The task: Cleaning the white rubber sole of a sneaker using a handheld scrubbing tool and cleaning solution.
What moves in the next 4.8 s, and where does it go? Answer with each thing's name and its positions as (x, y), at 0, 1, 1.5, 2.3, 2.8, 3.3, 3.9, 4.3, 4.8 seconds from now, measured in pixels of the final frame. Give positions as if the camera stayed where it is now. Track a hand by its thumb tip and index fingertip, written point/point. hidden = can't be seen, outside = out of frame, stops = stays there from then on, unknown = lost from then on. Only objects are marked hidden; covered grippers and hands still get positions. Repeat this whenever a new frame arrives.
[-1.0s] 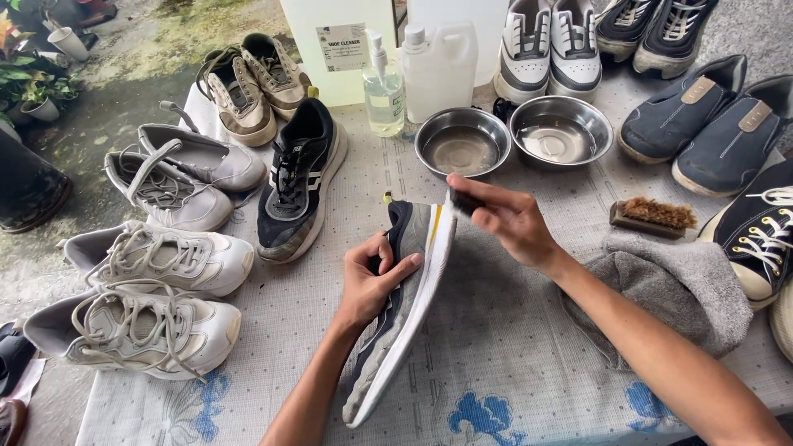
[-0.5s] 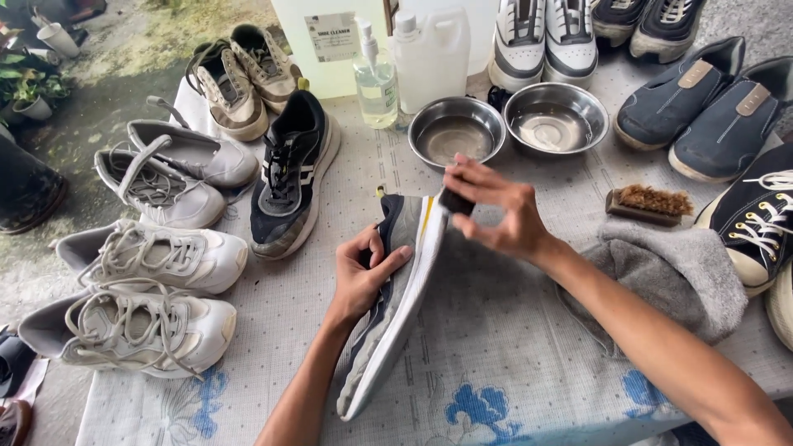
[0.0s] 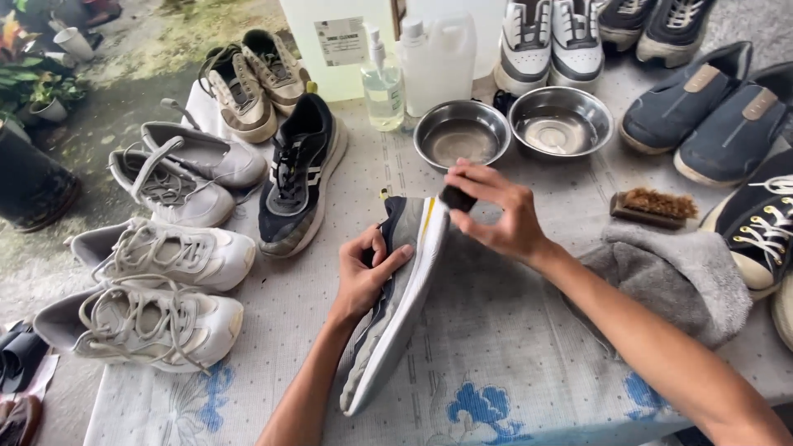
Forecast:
black and gray sneaker with white sole: (393, 297) (397, 302) (396, 302) (396, 303) (405, 307) (415, 309) stops
black scrubbing brush: (456, 197) (461, 212) (467, 196) (466, 191) (470, 197) (476, 209) (475, 207) (471, 219) (470, 219)
left hand: (412, 249)/(376, 268) (421, 256)/(383, 274) (418, 258)/(379, 276) (420, 258)/(380, 276) (429, 260)/(390, 277) (441, 266)/(401, 284) stops
right hand: (451, 223)/(447, 189) (457, 219)/(445, 192) (473, 201)/(455, 184) (464, 201)/(453, 171) (470, 202)/(455, 186) (475, 227)/(459, 209) (474, 228)/(459, 210) (467, 248)/(451, 225) (470, 250)/(452, 227)

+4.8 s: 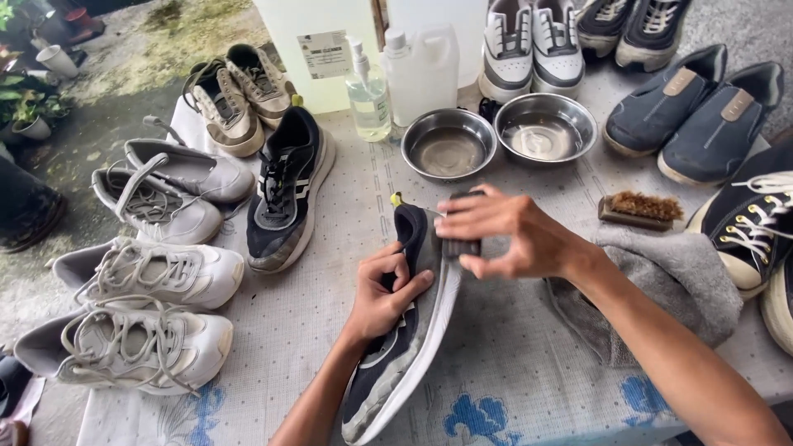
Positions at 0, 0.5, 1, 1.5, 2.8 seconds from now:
black scrubbing brush: (461, 225) (463, 241) (462, 250) stops
right hand: (462, 257)/(444, 235) (456, 282)/(441, 260) (452, 304)/(433, 275) (445, 302)/(427, 273) (448, 294)/(433, 263)

